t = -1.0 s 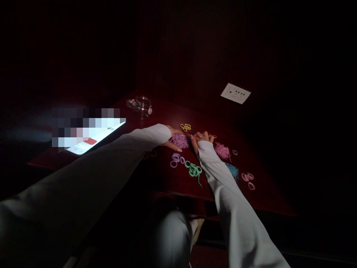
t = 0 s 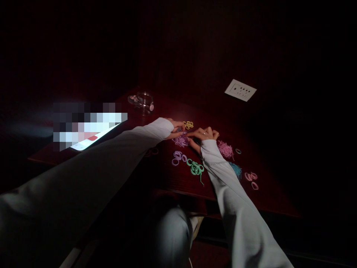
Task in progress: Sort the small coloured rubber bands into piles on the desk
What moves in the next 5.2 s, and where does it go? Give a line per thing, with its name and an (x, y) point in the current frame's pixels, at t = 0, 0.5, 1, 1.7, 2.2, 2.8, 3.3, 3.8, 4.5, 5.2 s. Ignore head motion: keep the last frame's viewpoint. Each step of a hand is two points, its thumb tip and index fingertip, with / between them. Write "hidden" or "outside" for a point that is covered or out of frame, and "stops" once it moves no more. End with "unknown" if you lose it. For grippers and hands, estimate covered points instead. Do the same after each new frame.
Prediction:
left hand: (180, 133)/(181, 131) (180, 134)/(181, 131) (178, 131)/(182, 129) (179, 137)/(181, 134) (180, 138)/(180, 135) (180, 135)/(180, 132) (183, 129)/(183, 128) (186, 130)/(185, 129) (185, 132)/(190, 126) (183, 145)/(190, 131)
right hand: (187, 138)/(185, 135) (186, 136)/(183, 135) (185, 136)/(184, 136) (185, 137)/(184, 137) (185, 138)/(184, 137) (185, 138)/(184, 136) (187, 134)/(186, 135) (188, 131)/(188, 130) unknown

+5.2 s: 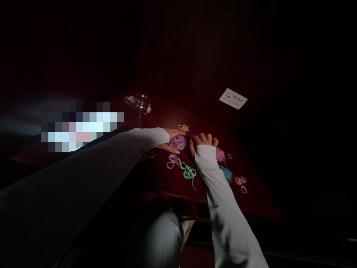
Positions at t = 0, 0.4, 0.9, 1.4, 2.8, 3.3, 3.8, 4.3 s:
left hand: (178, 148)/(186, 134) (179, 146)/(187, 135) (178, 147)/(184, 133) (176, 135)/(183, 136) (175, 137)/(180, 138) (176, 135)/(178, 139) stops
right hand: (191, 140)/(190, 137) (186, 141)/(186, 138) (191, 143)/(190, 142) (189, 140)/(185, 141) (188, 141)/(184, 139) (186, 141)/(183, 141) (182, 137)/(182, 139) (182, 138)/(182, 139)

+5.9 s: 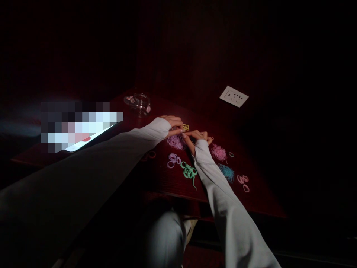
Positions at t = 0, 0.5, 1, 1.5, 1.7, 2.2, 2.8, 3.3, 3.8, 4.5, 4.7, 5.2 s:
left hand: (183, 129)/(181, 132) (183, 130)/(182, 132) (182, 132)/(180, 132) (179, 130)/(178, 131) (178, 128)/(174, 130) (177, 130)/(174, 132) (180, 126)/(174, 133) (182, 125)/(175, 130) (183, 120)/(174, 127) (182, 122)/(175, 128) (180, 123)/(175, 129) (182, 130)/(179, 135)
right hand: (183, 131)/(181, 136) (184, 131)/(182, 136) (223, 138)/(223, 142) (224, 140)/(224, 145) (191, 135)/(191, 134) (173, 143)/(173, 141) (180, 134)/(179, 136) (176, 139)/(176, 139) (176, 143)/(175, 143) (177, 142)/(175, 141) (180, 139)/(177, 139) (183, 136)/(181, 135)

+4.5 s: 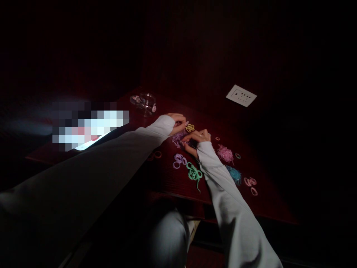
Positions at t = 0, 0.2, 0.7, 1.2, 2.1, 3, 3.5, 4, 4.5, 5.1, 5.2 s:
left hand: (188, 122)/(180, 128) (186, 123)/(180, 129) (188, 130)/(184, 135) (193, 134)/(187, 135) (192, 129)/(188, 132) (187, 130)/(185, 132) (184, 132)/(187, 132) (182, 135)/(185, 141) (182, 135)/(183, 140) (180, 135)/(186, 131) (180, 135)/(186, 131)
right hand: (183, 142)/(181, 141) (185, 139)/(183, 139) (189, 136)/(187, 135) (189, 135)/(188, 134) (191, 130)/(188, 135) (229, 150)/(231, 153) (202, 138)/(201, 138) (195, 143)/(189, 144) (195, 142)/(191, 145) (187, 142)/(186, 140) (187, 142)/(186, 140)

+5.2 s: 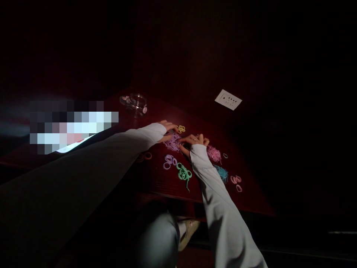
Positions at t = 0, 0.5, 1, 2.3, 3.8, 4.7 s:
small pink rubber band: hidden hidden hidden hidden (197, 136) (187, 137)
right hand: (178, 143)/(177, 141) (180, 138)/(180, 141) (179, 140)/(179, 140) (177, 138)/(178, 142) (197, 132)/(196, 137) (185, 133)/(185, 142)

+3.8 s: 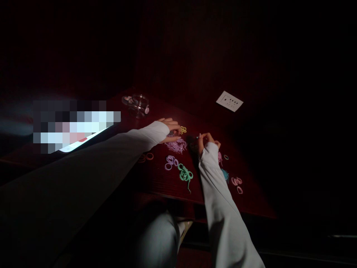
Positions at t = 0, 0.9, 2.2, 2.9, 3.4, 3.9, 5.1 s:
small pink rubber band: (198, 137) (188, 139) (192, 138) (190, 138) (224, 142) (219, 150) hidden
left hand: (179, 138)/(178, 135) (178, 136)/(182, 133) (178, 147)/(182, 134) (177, 147)/(185, 133) (178, 144)/(183, 134) stops
right hand: (199, 133)/(198, 139) (187, 134)/(187, 143) (193, 135)/(192, 141) (190, 135)/(190, 142) (223, 138)/(220, 144) (221, 143)/(219, 152) (182, 137)/(182, 139)

